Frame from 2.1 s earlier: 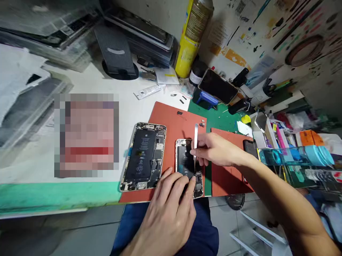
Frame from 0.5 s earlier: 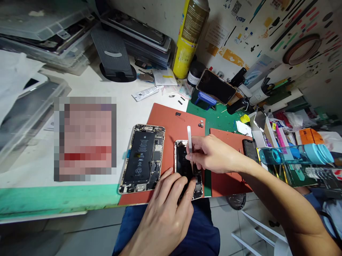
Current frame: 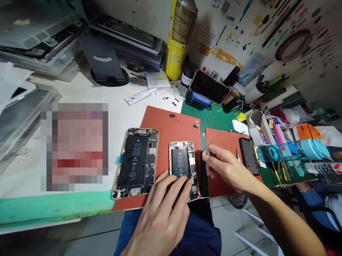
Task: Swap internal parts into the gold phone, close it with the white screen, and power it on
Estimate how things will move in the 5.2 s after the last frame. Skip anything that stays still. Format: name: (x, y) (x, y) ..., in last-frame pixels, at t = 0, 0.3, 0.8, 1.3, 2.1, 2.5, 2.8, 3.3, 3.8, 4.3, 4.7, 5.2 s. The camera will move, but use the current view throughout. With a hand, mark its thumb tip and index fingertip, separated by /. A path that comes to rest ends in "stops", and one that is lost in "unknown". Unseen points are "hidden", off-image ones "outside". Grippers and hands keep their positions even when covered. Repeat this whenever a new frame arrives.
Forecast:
metal tweezers: (209, 156) (201, 160) (201, 161) (200, 163) (200, 167) (218, 165) (228, 172) (220, 169) (217, 170) (217, 169) (222, 170) (226, 171)
left hand: (182, 199)/(193, 183) (183, 197)/(194, 180) (188, 192)/(196, 179) (188, 188)/(195, 179) (187, 188)/(194, 178) (187, 188)/(194, 178) (181, 186)/(193, 172) (178, 180)/(195, 170) (173, 182)/(197, 169) (173, 182)/(197, 169) (175, 182)/(197, 168) (177, 186)/(197, 170)
right hand: (204, 154)/(207, 164) (195, 172)/(201, 171) (195, 170)/(201, 172) (196, 171)/(201, 173) (198, 174)/(204, 177) (206, 163)/(213, 177) (233, 162)/(223, 171) (217, 168)/(215, 168) (214, 168)/(213, 169) (213, 167)/(212, 168) (221, 168)/(219, 168) (225, 165)/(219, 173)

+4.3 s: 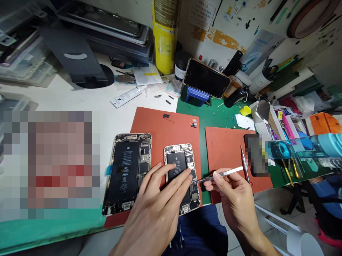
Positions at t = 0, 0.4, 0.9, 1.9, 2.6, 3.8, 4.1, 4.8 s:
small opened gold phone: (182, 178) (182, 178) (182, 178) (183, 178) (191, 188) (193, 202) stops
metal tweezers: (219, 175) (224, 175) (229, 177) (211, 172) (230, 185) (236, 200) (238, 203) (238, 212)
left hand: (170, 193)/(196, 177) (172, 192)/(196, 175) (174, 195)/(196, 176) (168, 209)/(185, 183) (180, 205)/(162, 173) (206, 212)/(189, 190) (209, 213)/(190, 190) (211, 215)/(193, 189)
right hand: (214, 174)/(213, 172) (223, 174)/(221, 172) (228, 171)/(221, 179) (194, 170)/(192, 178) (212, 182)/(205, 190) (217, 205)/(207, 205) (218, 210)/(211, 212) (218, 225)/(206, 198)

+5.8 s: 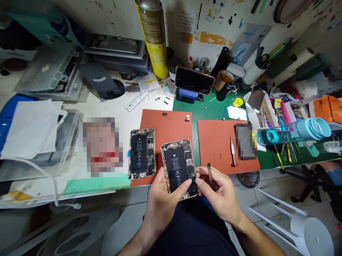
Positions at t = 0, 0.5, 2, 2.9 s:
metal tweezers: (211, 178) (213, 185) (208, 178) (207, 172)
right hand: (199, 180)/(192, 174) (201, 182)/(193, 178) (195, 179)/(193, 185) (193, 174)/(190, 170)

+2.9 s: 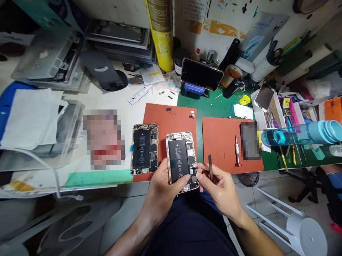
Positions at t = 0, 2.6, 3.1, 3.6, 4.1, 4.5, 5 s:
small opened gold phone: (182, 162) (182, 146) stops
metal tweezers: (212, 171) (217, 149) (218, 154) stops
silver screwdriver with red cap: (237, 151) (237, 151) (237, 151) (237, 148) (245, 153) (246, 152) (248, 150)
left hand: (193, 173)/(185, 160) (209, 254)/(207, 245) (175, 191)/(190, 189) (180, 179)/(185, 183) (181, 170)/(191, 163) (178, 171)/(190, 159) (178, 169)/(190, 161)
right hand: (197, 173)/(193, 169) (216, 152)/(212, 147) (223, 160)/(214, 155) (239, 155)/(240, 157) (246, 157)/(246, 157) unknown

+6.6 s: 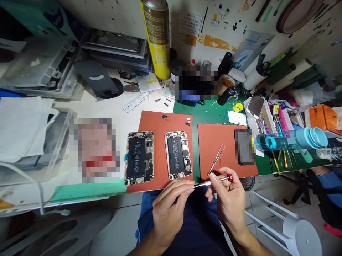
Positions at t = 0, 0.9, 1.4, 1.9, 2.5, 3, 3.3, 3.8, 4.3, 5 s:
silver screwdriver with red cap: (212, 182) (215, 192) (216, 196) (218, 196) (219, 191) (256, 161) (243, 142) (244, 150) (226, 167) (229, 171)
left hand: (188, 188)/(194, 189) (183, 183)/(185, 186) (185, 186)/(186, 190) (185, 185)/(187, 190) (186, 185)/(189, 189) (201, 166)/(207, 166) (203, 154)/(210, 155) (200, 154)/(207, 148) (203, 170)/(207, 170) (200, 171)/(202, 175)
right hand: (212, 175)/(217, 171) (215, 187)/(227, 183) (212, 193)/(226, 189) (212, 193)/(227, 188) (216, 190)/(228, 182) (251, 158)/(264, 156) (243, 140)/(250, 139) (246, 148)/(253, 146) (231, 160)/(235, 158) (228, 168)/(237, 164)

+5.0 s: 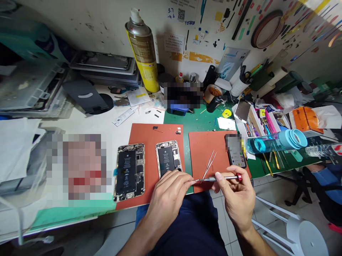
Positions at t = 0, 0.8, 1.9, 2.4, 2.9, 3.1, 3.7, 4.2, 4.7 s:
silver screwdriver with red cap: (219, 178) (220, 173) (190, 158) (183, 159) (180, 158) (180, 157) (180, 159) stops
left hand: (190, 180)/(193, 184) (171, 178)/(175, 165) (176, 178)/(178, 161) stops
right hand: (217, 175)/(226, 170) (215, 174)/(225, 167) (189, 159)/(189, 153) (183, 166)/(175, 159) (181, 162)/(175, 158) (181, 161)/(173, 158) (179, 161)/(174, 160) (179, 160)/(174, 160) (179, 160)/(175, 162)

